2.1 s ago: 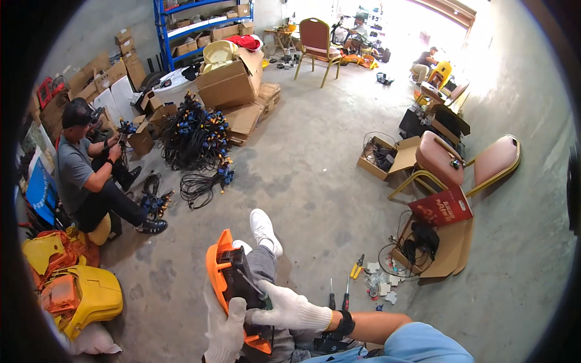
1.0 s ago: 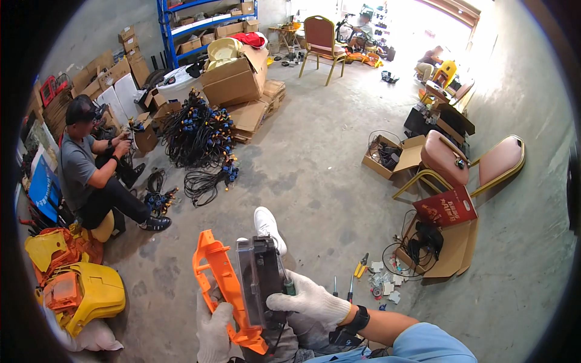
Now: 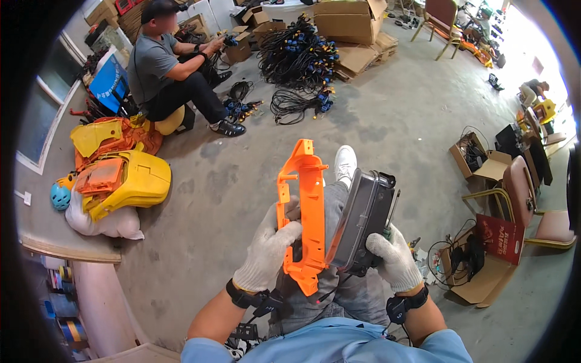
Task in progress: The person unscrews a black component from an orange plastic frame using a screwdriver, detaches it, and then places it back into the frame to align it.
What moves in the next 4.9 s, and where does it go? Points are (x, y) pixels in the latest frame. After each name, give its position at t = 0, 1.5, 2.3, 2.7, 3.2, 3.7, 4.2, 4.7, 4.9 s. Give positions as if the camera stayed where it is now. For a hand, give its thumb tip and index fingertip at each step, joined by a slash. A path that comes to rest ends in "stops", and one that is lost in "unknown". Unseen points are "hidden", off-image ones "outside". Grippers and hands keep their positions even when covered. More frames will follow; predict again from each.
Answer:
orange plastic frame: (307, 218) (254, 217) (240, 230) (242, 236) (247, 266) (263, 272) (282, 264) (285, 247) (284, 244)
black headlight unit with clear lens: (362, 222) (430, 201) (408, 245) (395, 255) (390, 267) (397, 267) (403, 279) (401, 274) (400, 272)
green-handled screwdriver: (388, 227) (446, 210) (420, 245) (410, 251) hidden hidden hidden hidden hidden
left hand: (298, 224)/(298, 202) (238, 213)/(243, 204) (228, 229)/(231, 225) (234, 235)/(237, 233) (250, 262)/(246, 262) (260, 274)/(258, 271) (277, 268)/(274, 267) (279, 251)/(277, 250) (277, 248)/(273, 246)
right hand: (369, 237)/(361, 221) (432, 206)/(428, 202) (407, 247)/(405, 245) (396, 259)/(395, 255) (387, 275)/(394, 272) (394, 282)/(402, 275) (396, 292)/(404, 285) (390, 299)/(398, 293) (385, 297)/(393, 292)

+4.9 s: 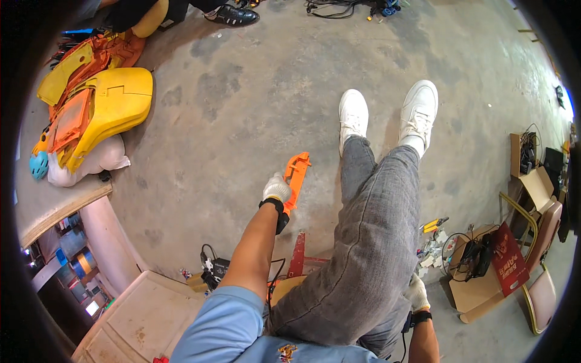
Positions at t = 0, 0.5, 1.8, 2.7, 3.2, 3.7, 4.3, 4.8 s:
orange plastic frame: (295, 182) (323, 228) stops
black headlight unit with clear lens: (418, 263) (420, 260) (280, 316) (241, 295) (292, 299) (297, 313) (288, 324) (304, 317)
green-handled screwdriver: hidden hidden (330, 312) (308, 280) (354, 282) (366, 269) (346, 281) (371, 283)
left hand: (285, 186)/(280, 181) (289, 175)/(274, 161) (241, 328)/(289, 263) (219, 331)/(213, 256) (288, 334)/(202, 291) (335, 361)/outside (214, 335)/(231, 278) (290, 341)/(222, 285)
right hand: (394, 285)/(402, 277) (416, 269)/(420, 258) (284, 337)/(286, 289) (273, 311)/(279, 258) (317, 300)/(292, 252) (354, 278)/(306, 250) (332, 300)/(286, 277) (350, 307)/(296, 273)

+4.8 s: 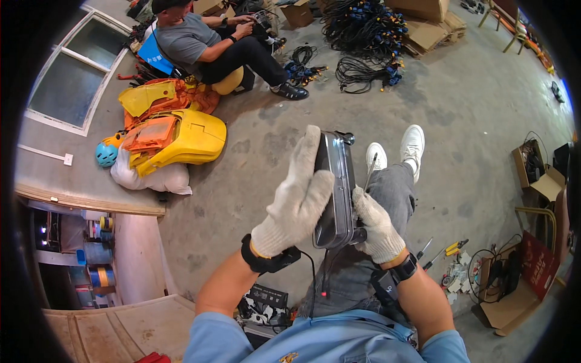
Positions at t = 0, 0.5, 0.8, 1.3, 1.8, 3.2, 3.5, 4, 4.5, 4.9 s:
black headlight unit with clear lens: (334, 189) (334, 188) (332, 189) (324, 194) (323, 198) (326, 195) (332, 194) (324, 202) (339, 196) (341, 198)
green-handled screwdriver: (369, 180) (367, 197) (362, 202) (351, 205) (350, 208) (355, 194) (357, 194) (347, 205) (362, 197) (360, 201)
left hand: (327, 178)/(309, 132) (328, 213)/(302, 154) (321, 201)/(302, 158) (314, 189)/(318, 179) (313, 194)/(315, 181) (330, 250)/(316, 184) (334, 247)/(314, 165) (333, 222)/(301, 150) (341, 243)/(320, 161) (335, 258)/(322, 176)
right hand: (358, 187)/(331, 185) (349, 201)/(331, 179) (334, 210)/(326, 182) (319, 223)/(322, 190) (321, 218)/(323, 189) (339, 191)/(317, 194) (343, 191)/(319, 195) (328, 210)/(315, 197) (347, 199)/(320, 193) (361, 199)/(323, 194)

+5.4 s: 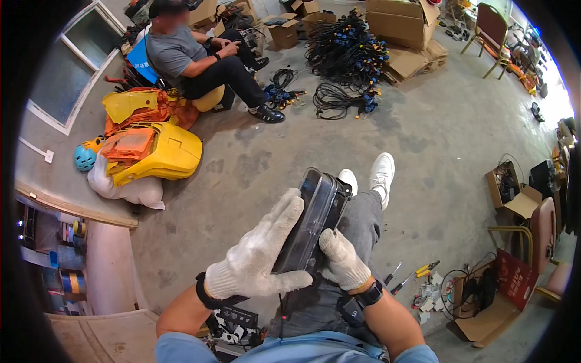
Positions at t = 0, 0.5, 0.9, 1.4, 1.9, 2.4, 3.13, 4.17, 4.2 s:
orange plastic frame: (329, 221) (329, 221) (329, 221) (329, 221) (329, 221) (309, 204) (313, 196) (346, 243) (345, 245)
black headlight unit with clear lens: (311, 225) (298, 228) (290, 230) (334, 220) (430, 222) (454, 243) (435, 252) (306, 217) (305, 217)
green-handled screwdriver: (325, 233) (323, 237) (314, 240) hidden hidden hidden hidden hidden hidden
left hand: (305, 280)/(297, 198) (290, 262)/(269, 194) (284, 254)/(261, 201) (243, 236)/(246, 216) (288, 244)/(279, 245) (303, 248)/(294, 243) (281, 229)/(280, 237) (263, 207)/(276, 210) (264, 209)/(278, 211)
right hand: (327, 232)/(301, 216) (293, 253)/(290, 234) (288, 248)/(285, 229) (359, 220)/(326, 210) (433, 226)/(418, 230) (460, 238)/(440, 243) (459, 253)/(429, 246) (317, 211)/(294, 211) (317, 212)/(295, 212)

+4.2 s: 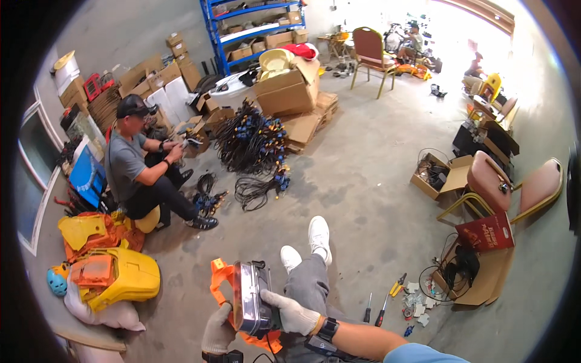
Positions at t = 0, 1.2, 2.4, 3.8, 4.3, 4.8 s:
orange plastic frame: (230, 299) (222, 308) (222, 311) (233, 314) (237, 307) (237, 312)
black headlight unit with clear lens: (254, 298) (245, 308) (243, 311) (251, 314) (255, 307) (255, 310)
left hand: (223, 303)/(234, 301) (223, 307)/(223, 292) (245, 322)/(218, 288) (228, 324)/(224, 305) (234, 327)/(230, 305) (230, 323)/(233, 311)
right hand: (261, 291)/(246, 297) (246, 315)/(244, 305) (245, 329)/(247, 309) (249, 322)/(243, 306) (252, 309)/(248, 302) (251, 318)/(245, 308)

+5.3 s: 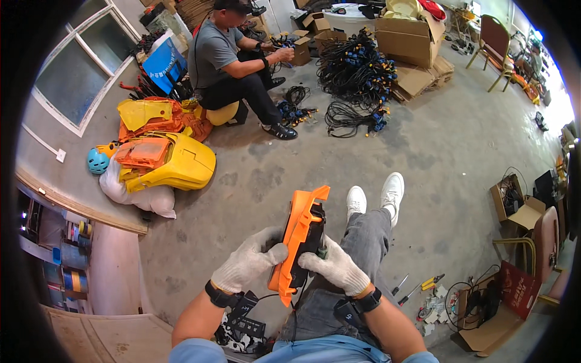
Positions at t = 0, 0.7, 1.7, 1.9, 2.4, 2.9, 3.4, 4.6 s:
orange plastic frame: (295, 241) (298, 241) (274, 230) (271, 231) (272, 240) (272, 241) (267, 237) (276, 254)
black headlight unit with clear lens: (310, 245) (313, 244) (292, 235) (288, 238) (289, 248) (290, 248) (285, 250) (292, 266)
green-handled screwdriver: (322, 250) (327, 250) (318, 242) (327, 244) (315, 238) (317, 239) (311, 242) (321, 250)
left hand: (291, 247)/(291, 236) (290, 240)/(291, 218) (299, 249)/(279, 208) (291, 249)/(282, 219) (293, 260)/(287, 222) (296, 261)/(290, 218) (290, 265)/(294, 237) (296, 275)/(295, 234)
right hand: (299, 259)/(298, 238) (302, 258)/(301, 238) (301, 248)/(297, 241) (313, 234)/(305, 230) (294, 247)/(301, 235) (294, 250)/(305, 238) (291, 254)/(301, 228) (303, 263)/(294, 237)

